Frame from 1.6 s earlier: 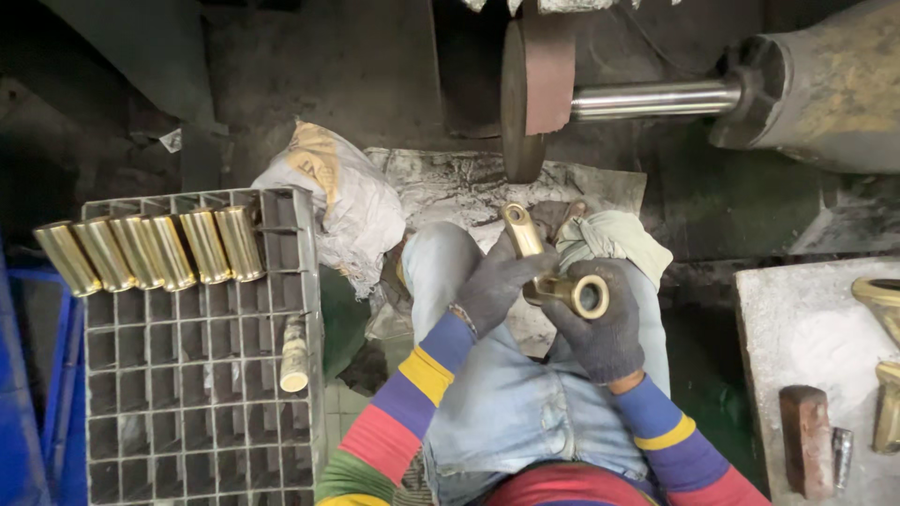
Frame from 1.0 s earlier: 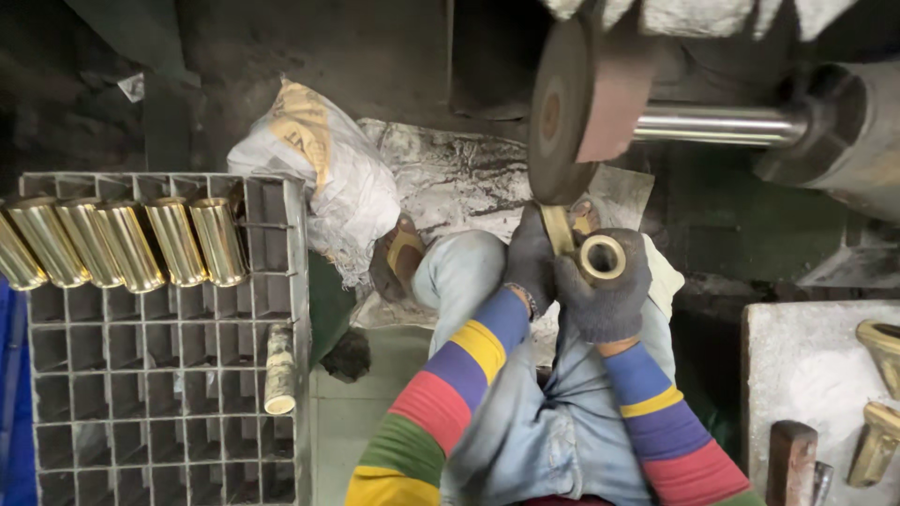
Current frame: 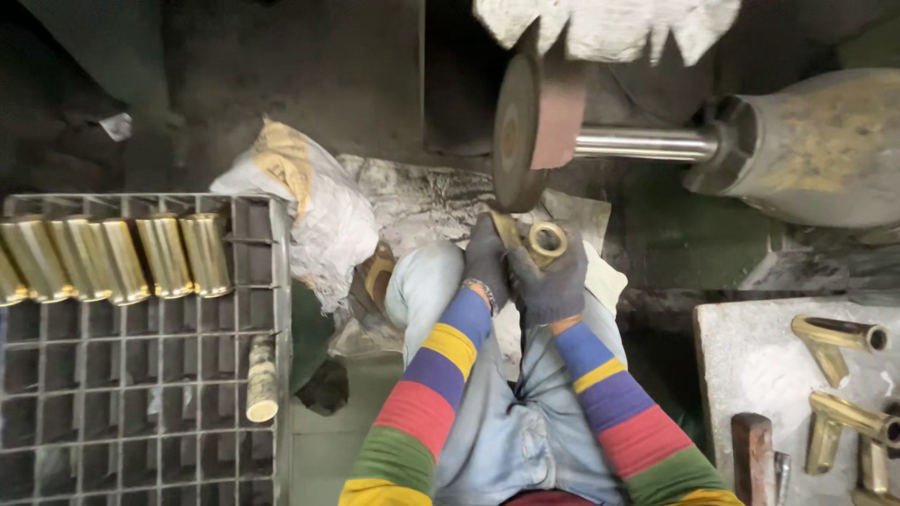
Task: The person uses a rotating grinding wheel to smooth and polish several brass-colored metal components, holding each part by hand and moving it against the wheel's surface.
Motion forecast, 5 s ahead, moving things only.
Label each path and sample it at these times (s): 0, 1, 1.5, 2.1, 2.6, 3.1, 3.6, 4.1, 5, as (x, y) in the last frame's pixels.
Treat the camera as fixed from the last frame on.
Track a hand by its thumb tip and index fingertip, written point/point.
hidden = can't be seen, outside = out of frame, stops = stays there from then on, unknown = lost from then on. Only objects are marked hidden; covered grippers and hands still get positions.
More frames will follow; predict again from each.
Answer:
brass faucet body with angled spout: (526, 240) (539, 338) (548, 349) (518, 299) (523, 290) (512, 291) (531, 312) (516, 288) (517, 251)
left hand: (502, 220)/(515, 219) (488, 303)/(496, 284) (502, 295)/(530, 279) (505, 256)/(526, 265) (505, 247)/(515, 256) (498, 267)/(508, 250) (507, 307)/(531, 290) (491, 233)/(518, 247) (520, 242)/(512, 224)
right hand: (515, 247)/(537, 231) (540, 397)/(586, 368) (544, 391)/(584, 357) (543, 314)/(541, 283) (545, 283)/(536, 276) (538, 305)/(535, 270) (555, 304)/(547, 278) (558, 298)/(554, 266) (547, 253)/(557, 230)

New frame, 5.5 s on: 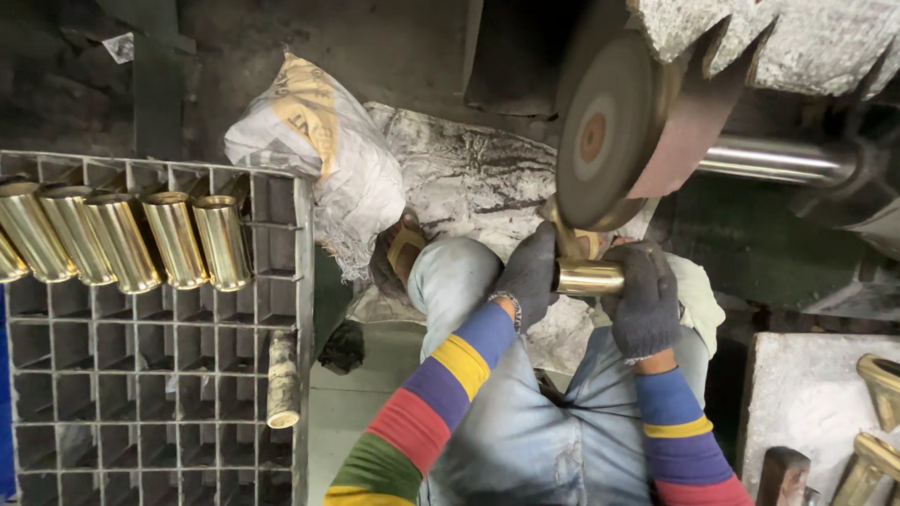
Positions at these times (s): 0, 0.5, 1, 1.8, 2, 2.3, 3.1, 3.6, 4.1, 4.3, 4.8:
brass faucet body with angled spout: (578, 273) (577, 252) (574, 256) (572, 306) (571, 371) (588, 407) (566, 250) (568, 248) (564, 239) (569, 240) (552, 297)
left hand: (555, 232)/(568, 246) (570, 268)/(565, 227) (562, 239)/(565, 229) (570, 288)/(574, 276) (567, 319)/(580, 307) (586, 342)/(604, 320) (556, 263)/(562, 233) (553, 257)/(554, 222) (551, 254)/(551, 222) (558, 253)/(555, 220) (528, 254)/(546, 260)
right hand: (605, 287)/(615, 253) (598, 270)/(628, 231) (618, 251)/(615, 236) (627, 346)/(610, 310) (605, 415)/(607, 390) (613, 464)/(625, 455) (594, 268)/(609, 233) (588, 264)/(616, 227) (588, 256)/(607, 229) (594, 258)/(606, 225) (605, 310)/(593, 298)

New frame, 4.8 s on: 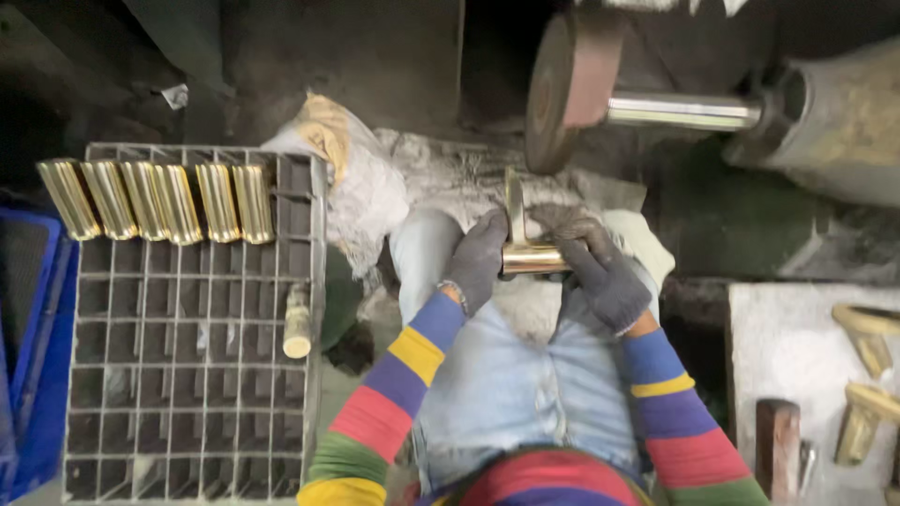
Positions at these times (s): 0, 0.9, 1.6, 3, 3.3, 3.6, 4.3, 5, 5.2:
brass faucet body with angled spout: (523, 253) (537, 293) (531, 291) (510, 318) (511, 306) (510, 250) (512, 211) (494, 210) (506, 213)
left hand: (499, 219)/(518, 227) (502, 286)/(524, 255) (505, 287)/(519, 260) (509, 271)/(535, 305) (511, 257)/(541, 293) (485, 235)/(489, 225) (481, 199)/(480, 191) (477, 221)/(481, 177) (489, 213)/(482, 184)
right hand: (567, 254)/(556, 246) (588, 301)/(583, 280) (577, 295)/(571, 278) (582, 276)/(568, 261) (579, 267)/(567, 256) (568, 254)/(568, 243) (560, 227)/(574, 197) (550, 228)/(563, 205) (561, 221)/(568, 203)

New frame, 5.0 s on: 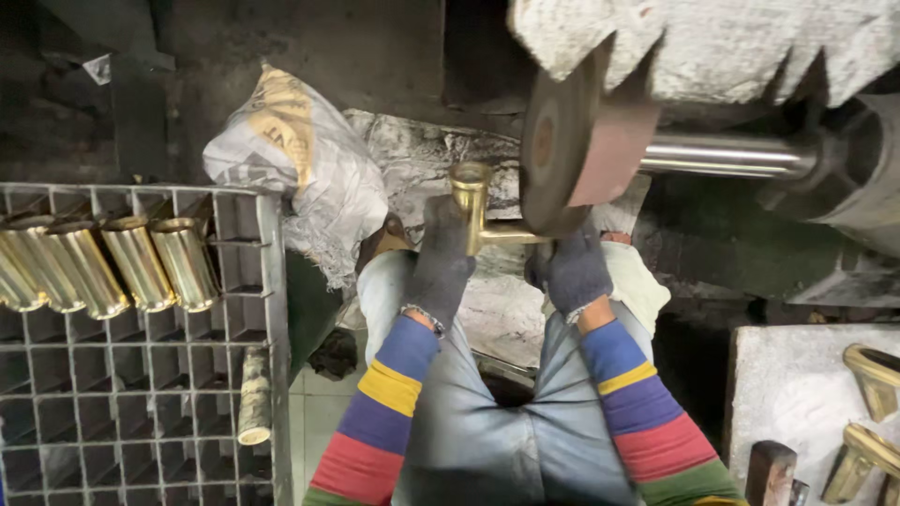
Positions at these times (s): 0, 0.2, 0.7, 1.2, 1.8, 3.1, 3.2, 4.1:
brass faucet body with angled spout: (481, 229) (495, 235) (501, 231) (491, 227) (464, 223) (520, 355) (528, 367) (545, 377)
left hand: (461, 250)/(465, 200) (475, 241)/(467, 202) (486, 239)/(482, 205) (455, 209)/(459, 191) (446, 206)/(458, 209) (487, 411)/(500, 328) (509, 413)/(513, 354) (482, 406)/(497, 350)
right hand: (544, 244)/(560, 215) (557, 243)/(566, 219) (567, 239)/(572, 216) (556, 236)/(562, 212) (516, 242)/(515, 237) (529, 403)/(539, 353) (517, 429)/(540, 336) (532, 403)/(519, 356)

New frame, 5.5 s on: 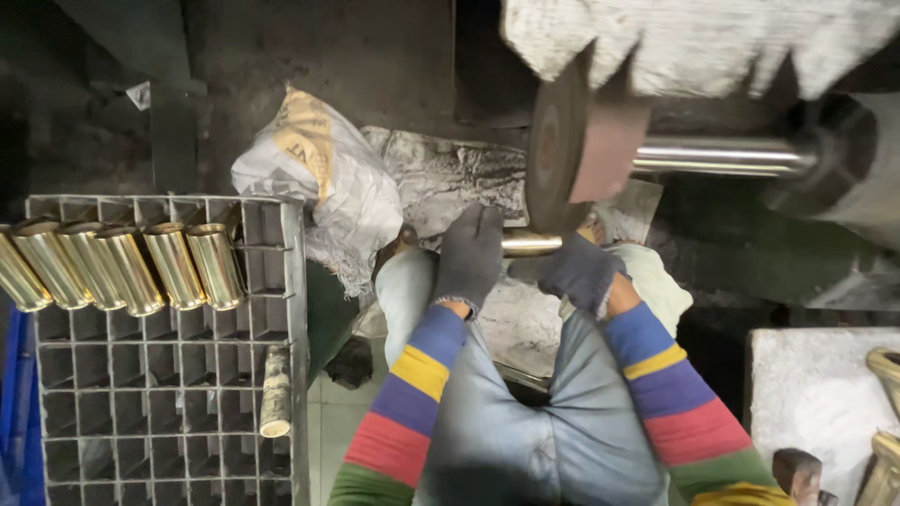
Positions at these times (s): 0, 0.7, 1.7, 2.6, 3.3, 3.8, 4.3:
brass faucet body with angled spout: (530, 245) (569, 370) (540, 243) (535, 244) (541, 270) (556, 378) (548, 379)
left hand: (492, 211)/(492, 225) (523, 357)/(524, 347) (496, 210)/(496, 226) (499, 209)/(502, 223) (498, 254)/(498, 260) (505, 384)/(503, 363) (479, 357)/(488, 349)
right hand: (517, 272)/(509, 255) (535, 400)/(544, 339) (518, 276)/(514, 252) (525, 280)/(537, 282) (518, 306)/(508, 269) (514, 411)/(537, 352) (518, 420)/(549, 352)

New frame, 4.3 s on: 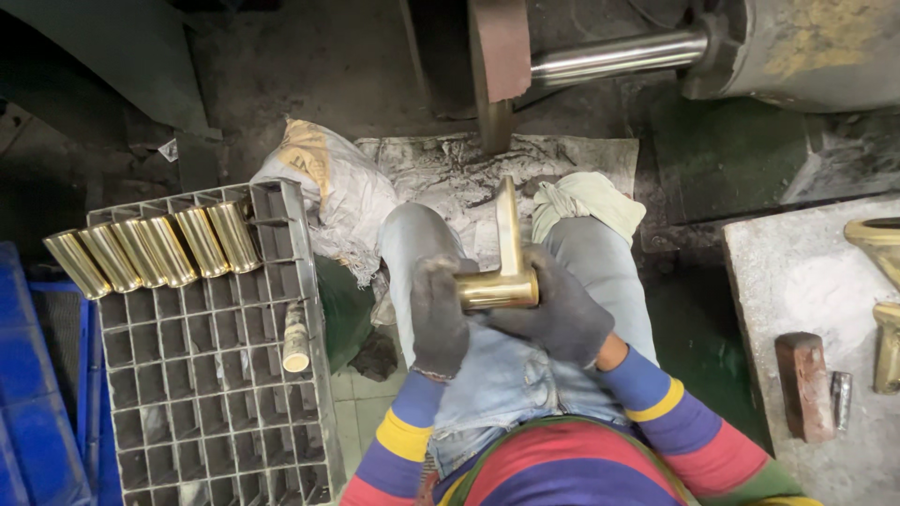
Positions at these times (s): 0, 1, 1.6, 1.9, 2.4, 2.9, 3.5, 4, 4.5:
brass faucet body with angled spout: (512, 282) (518, 241) (523, 219) (522, 215) (515, 211) (522, 207) (529, 207) (524, 209) (508, 210)
left hand: (451, 273)/(461, 271) (484, 214)/(495, 192) (489, 195)/(496, 184) (485, 189)/(490, 185) (475, 190)/(479, 183) (489, 182)/(495, 180) (492, 189)/(494, 177) (487, 188)/(495, 184) (468, 195)/(472, 184)
right hand: (490, 319)/(506, 256) (498, 294)/(501, 267) (502, 264)/(520, 234) (502, 256)/(517, 226) (494, 252)/(504, 222) (503, 248)/(511, 224) (506, 246)/(516, 220) (504, 245)/(511, 220) (488, 253)/(488, 227)

